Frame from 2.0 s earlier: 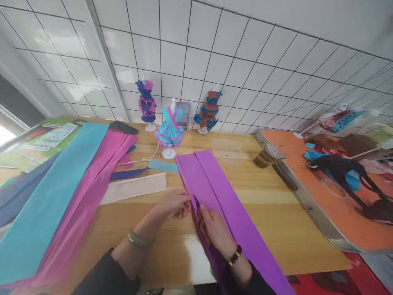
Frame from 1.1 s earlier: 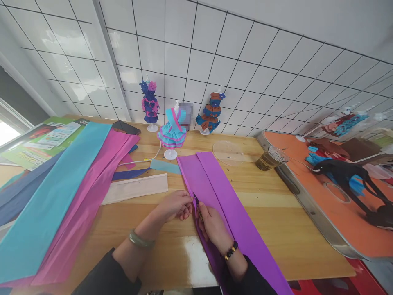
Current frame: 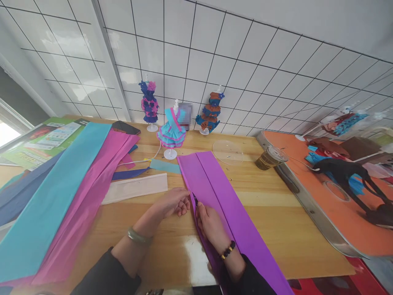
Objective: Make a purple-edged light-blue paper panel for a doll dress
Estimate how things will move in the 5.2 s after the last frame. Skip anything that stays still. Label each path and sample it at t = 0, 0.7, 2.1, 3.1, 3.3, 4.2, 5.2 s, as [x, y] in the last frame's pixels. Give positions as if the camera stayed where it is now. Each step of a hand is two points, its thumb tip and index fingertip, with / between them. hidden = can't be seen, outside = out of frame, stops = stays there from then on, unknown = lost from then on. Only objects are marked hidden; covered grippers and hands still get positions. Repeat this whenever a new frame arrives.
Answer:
large purple paper sheet: [232, 216] [231, 214] [230, 212] [230, 212] [230, 212] [228, 208] [228, 208]
black and yellow thread snips: [198, 206] [196, 202] [194, 197] [194, 197] [194, 197] [192, 190] [192, 191]
left hand: [193, 193]/[190, 199] [194, 190]/[189, 193] [192, 191]/[188, 193] [191, 184]/[187, 189] [191, 185]/[187, 189] [190, 187]/[186, 190] [190, 180]/[187, 187]
right hand: [199, 202]/[199, 220] [199, 198]/[195, 214] [196, 194]/[194, 210] [196, 194]/[192, 210] [196, 194]/[192, 210] [193, 187]/[191, 205] [194, 188]/[190, 202]

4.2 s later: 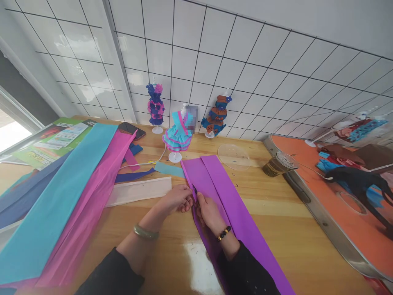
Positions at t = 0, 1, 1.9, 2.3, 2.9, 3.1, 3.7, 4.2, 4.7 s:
large purple paper sheet: [235, 216] [235, 217] [234, 214] [233, 213] [233, 213] [234, 214] [225, 221] [235, 232] [250, 238]
narrow purple paper strip: hidden [199, 234] [199, 234] [199, 234] [198, 234] [199, 234] [198, 238] [203, 245] [234, 263]
black and yellow thread snips: [197, 196] [197, 196] [196, 191] [195, 191] [195, 191] [194, 191] [236, 213] [266, 237] [291, 242]
left hand: [195, 192]/[191, 195] [195, 185]/[192, 192] [195, 190]/[191, 192] [194, 190]/[191, 192] [194, 189]/[191, 192] [195, 189]/[191, 191] [196, 189]/[191, 192] [198, 191]/[192, 194] [213, 211]/[207, 218]
right hand: [198, 192]/[196, 211] [199, 193]/[194, 208] [197, 187]/[195, 203] [195, 186]/[193, 202] [196, 186]/[191, 202] [196, 186]/[191, 201] [235, 218]/[239, 233] [263, 245]/[269, 250] [288, 249]/[292, 252]

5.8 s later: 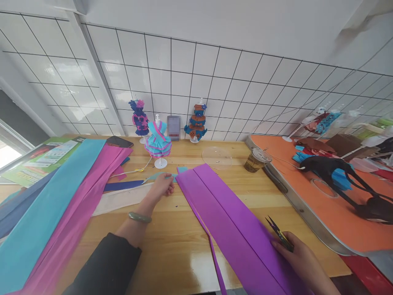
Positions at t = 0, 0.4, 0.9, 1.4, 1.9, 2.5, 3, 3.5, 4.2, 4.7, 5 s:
large purple paper sheet: [233, 224] [234, 224] [232, 225] [238, 222] [236, 218] [234, 217] [234, 216] stops
narrow purple paper strip: [213, 247] [213, 245] [210, 243] [212, 244] [212, 241] [205, 235] [204, 235] [202, 235] [200, 234] stops
black and yellow thread snips: [280, 235] [281, 235] [277, 228] [205, 214] [200, 209] [196, 206] [194, 204] [192, 200] [192, 198] [190, 195] [188, 194]
right hand: [274, 240]/[279, 245] [273, 240]/[278, 245] [264, 226]/[266, 233] [205, 206]/[203, 222] [199, 201]/[197, 215] [195, 196]/[192, 208] [194, 194]/[191, 208] [193, 194]/[192, 209] [194, 194]/[193, 209] [192, 191]/[190, 205] [190, 190]/[189, 204]

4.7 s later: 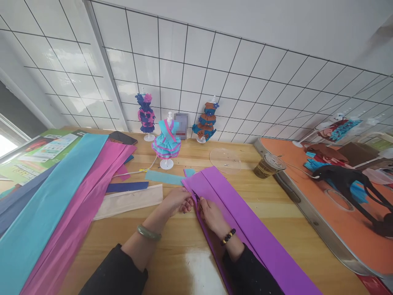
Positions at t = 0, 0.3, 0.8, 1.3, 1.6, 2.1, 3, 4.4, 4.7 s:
large purple paper sheet: [247, 226] [244, 224] [245, 224] [245, 225] [244, 224] [242, 223] [239, 221] [235, 219] [234, 218]
narrow purple paper strip: [209, 243] [208, 242] [208, 242] [208, 242] [208, 242] [209, 241] [207, 239] [206, 237] [205, 236]
black and yellow thread snips: [199, 201] [197, 199] [197, 199] [198, 199] [197, 198] [194, 194] [193, 191] [191, 187] [190, 186]
left hand: [195, 192]/[195, 196] [195, 193]/[196, 197] [195, 193]/[196, 196] [191, 188]/[192, 192] [190, 189]/[187, 192] [191, 188]/[192, 192] stops
right hand: [201, 196]/[199, 212] [199, 195]/[198, 210] [199, 195]/[199, 210] [200, 195]/[199, 211] [200, 194]/[197, 210] [190, 196]/[191, 192] [189, 193]/[191, 190] [186, 192]/[188, 190] [186, 191]/[187, 188]

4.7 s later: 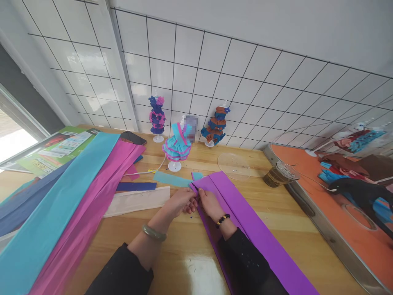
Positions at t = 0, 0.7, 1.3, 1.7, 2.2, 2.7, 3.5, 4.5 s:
large purple paper sheet: [250, 229] [236, 284] [236, 284] [236, 284] [236, 284] [236, 284] [236, 284] hidden
narrow purple paper strip: [212, 243] [213, 245] [213, 259] [210, 278] [190, 241] [207, 228] [207, 231] [206, 238]
black and yellow thread snips: [197, 190] [200, 187] [255, 206] [259, 214] stops
left hand: [199, 192]/[200, 197] [199, 191]/[200, 196] [198, 186]/[196, 187] [210, 213]/[207, 212] [182, 263]/[184, 270] [142, 255]/[142, 258] [144, 234]/[141, 239] [147, 235]/[140, 242]
right hand: [193, 194]/[194, 192] [200, 189]/[198, 195] [255, 211]/[257, 205] [210, 205]/[207, 211] [227, 177]/[229, 179] [284, 196]/[282, 194] [279, 252]/[286, 239] unknown

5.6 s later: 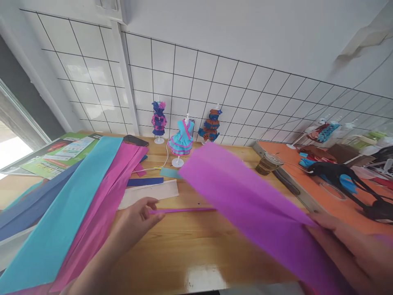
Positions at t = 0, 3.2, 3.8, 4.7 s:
large purple paper sheet: [267, 217] [123, 243] [130, 227] [140, 236]
narrow purple paper strip: [209, 209] [224, 209] stops
left hand: [163, 215]/[161, 205] [85, 195]/[85, 192] [107, 186]/[104, 170] [139, 237]/[145, 212]
right hand: [311, 237]/[298, 223] [138, 242]/[137, 242] [133, 205]/[133, 186] [140, 185]/[135, 178]

